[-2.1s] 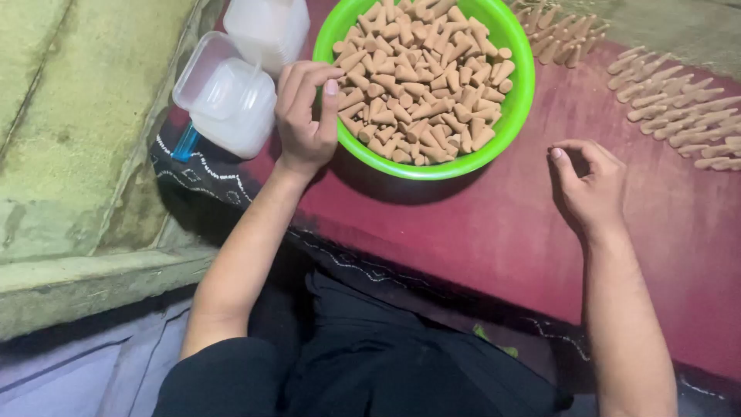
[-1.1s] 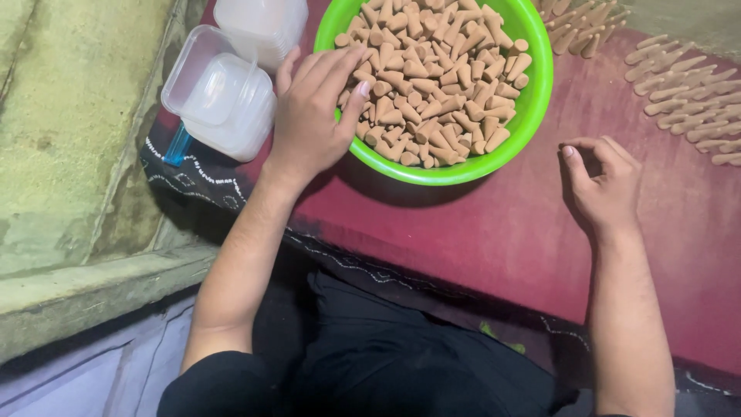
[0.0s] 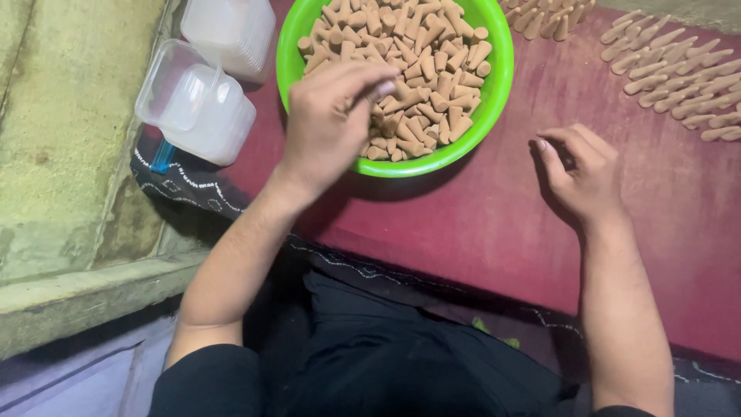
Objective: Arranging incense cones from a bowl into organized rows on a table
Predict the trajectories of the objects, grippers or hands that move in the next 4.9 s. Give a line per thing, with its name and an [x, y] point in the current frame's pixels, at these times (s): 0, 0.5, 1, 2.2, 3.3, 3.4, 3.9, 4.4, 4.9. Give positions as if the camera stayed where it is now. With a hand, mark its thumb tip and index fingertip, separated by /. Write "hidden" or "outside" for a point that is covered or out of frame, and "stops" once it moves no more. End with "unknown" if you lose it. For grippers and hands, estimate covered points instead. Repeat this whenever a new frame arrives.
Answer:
tan incense cone: [380, 112] [529, 175] [659, 107] [592, 118] [550, 42] [547, 40] [555, 42] stops
left hand: [385, 84]/[399, 73] [518, 174]/[535, 169] [568, 121]/[592, 102] [512, 208]/[515, 193] [343, 183]/[337, 167] stops
right hand: [537, 140]/[537, 138] [523, 180]/[537, 167] [648, 111]/[669, 109] [588, 118]/[598, 116] [559, 46]/[565, 47] [559, 43]/[565, 42] [451, 110]/[446, 101] [399, 121]/[403, 113] [394, 129]/[396, 120]

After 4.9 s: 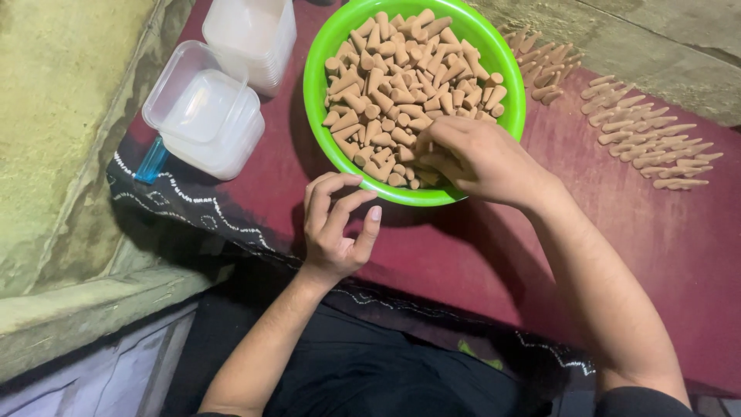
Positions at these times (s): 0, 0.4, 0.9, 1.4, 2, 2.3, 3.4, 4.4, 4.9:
tan incense cone: hidden hidden hidden [493, 117] [559, 97] [552, 98] stops
left hand: [376, 207]/[374, 194] [376, 206]/[375, 195] [353, 203]/[355, 194] [359, 200]/[358, 192] stops
right hand: [423, 160]/[427, 151] [455, 139]/[440, 140] [374, 149]/[359, 149] [486, 127]/[492, 107] [582, 95]/[584, 88] [608, 79]/[607, 61] [582, 79]/[595, 55] [436, 171]/[428, 161] [565, 105]/[553, 95]

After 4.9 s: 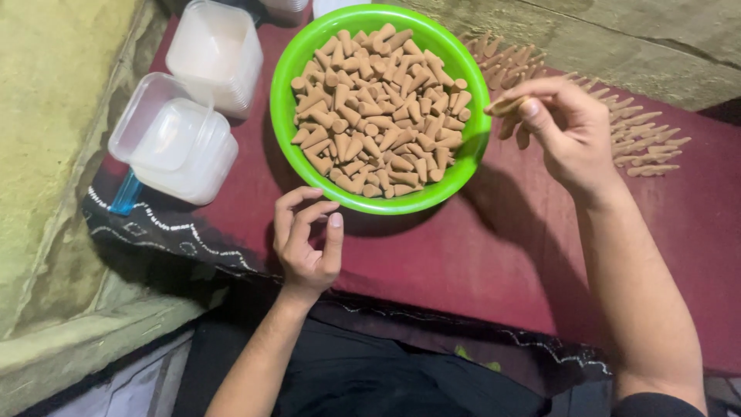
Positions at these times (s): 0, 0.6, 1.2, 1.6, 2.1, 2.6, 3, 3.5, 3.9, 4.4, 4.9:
tan incense cone: [505, 105] [537, 103] [527, 102] stops
tan incense cone: hidden hidden hidden hidden hidden hidden [352, 106] [522, 97] [513, 98] [498, 95] [529, 106]
left hand: [333, 218]/[333, 205] [336, 216]/[334, 206] [335, 211]/[334, 203] [321, 215]/[320, 207] [316, 216]/[313, 206] [316, 215]/[312, 206] [316, 219]/[315, 205] [336, 186]/[328, 176] [356, 163]/[348, 149] [357, 151]/[344, 150] [362, 160]/[355, 152]
right hand: [521, 106]/[509, 96] [548, 100]/[547, 95] [474, 135]/[468, 121] [310, 168]/[310, 160] [353, 136]/[348, 121] [314, 153]/[302, 134] [344, 97]/[344, 95] [536, 93]/[551, 86] [524, 100]/[526, 91] [510, 92]/[511, 83] [531, 135]/[526, 128]

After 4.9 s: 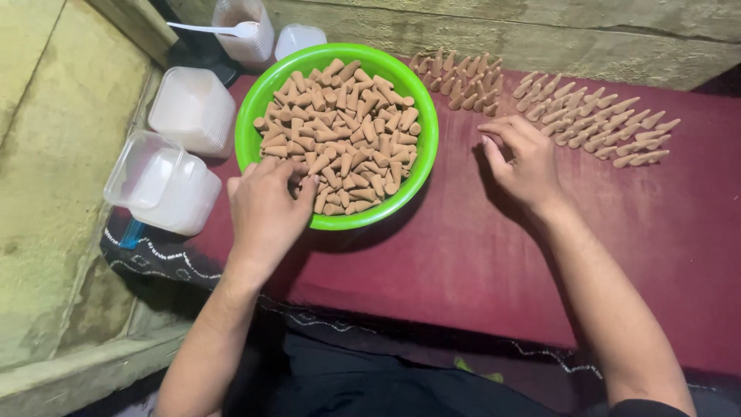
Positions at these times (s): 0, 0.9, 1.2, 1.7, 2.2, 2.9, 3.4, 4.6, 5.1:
tan incense cone: hidden hidden [507, 198] [517, 171] [518, 164] [530, 149] hidden hidden hidden
left hand: [313, 181]/[307, 174] [335, 170]/[331, 168] [376, 107]/[368, 109] [434, 84]/[437, 82] [434, 84]/[441, 92] [523, 159]/[520, 150] [446, 74]/[447, 81] [434, 103]/[427, 101] [386, 165]/[395, 158]
right hand: [485, 138]/[477, 132] [490, 196]/[493, 176] [501, 207]/[508, 195] [514, 175]/[522, 173] [519, 164]/[516, 159] [537, 151]/[545, 149] [545, 147]/[549, 139] [532, 148]/[534, 144] [516, 155]/[515, 147]

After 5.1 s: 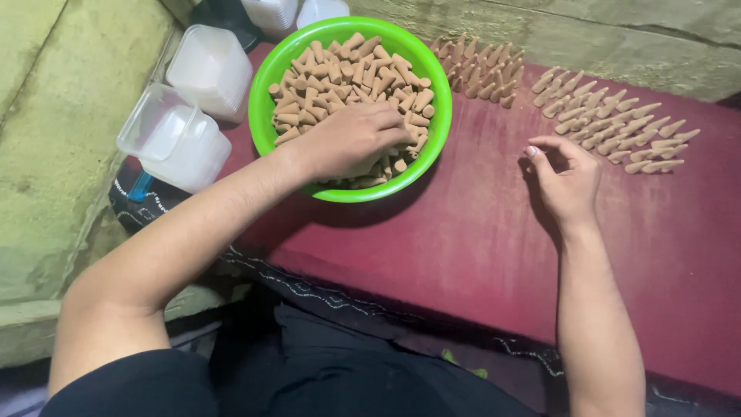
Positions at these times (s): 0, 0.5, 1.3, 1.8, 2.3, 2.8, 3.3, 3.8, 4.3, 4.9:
tan incense cone: hidden hidden hidden hidden hidden hidden hidden hidden [375, 80] [492, 73]
left hand: [396, 144]/[405, 137] [421, 113]/[420, 108] [444, 57]/[439, 59] [476, 43]/[469, 43] [356, 95]/[364, 93] [348, 84]/[380, 36] [364, 93]/[365, 83] [381, 91]/[378, 79] [378, 85]/[381, 77] [499, 67]/[493, 74]
right hand: [527, 149]/[527, 141] [527, 151]/[526, 145] [533, 149]/[532, 142] [534, 150]/[532, 145] [525, 151]/[523, 147] [523, 152]/[520, 149] [522, 153]/[519, 148] [518, 154]/[516, 148] [517, 154]/[513, 149] [512, 158]/[509, 155]

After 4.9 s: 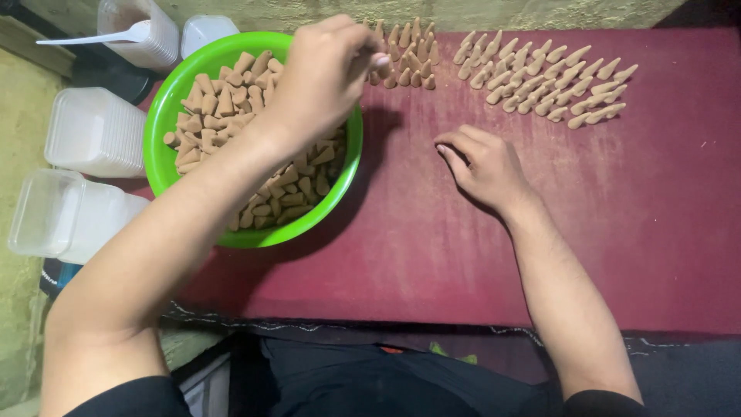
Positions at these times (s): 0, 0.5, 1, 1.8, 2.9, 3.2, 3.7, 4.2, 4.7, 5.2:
left hand: [388, 60]/[384, 69] [424, 54]/[430, 55] [430, 57]/[428, 56] [284, 142]/[283, 136] [296, 162]/[296, 151] [314, 167]/[309, 160] [267, 133]/[263, 130] [260, 81]/[272, 69] [244, 98]/[250, 109] [288, 71]/[292, 61]

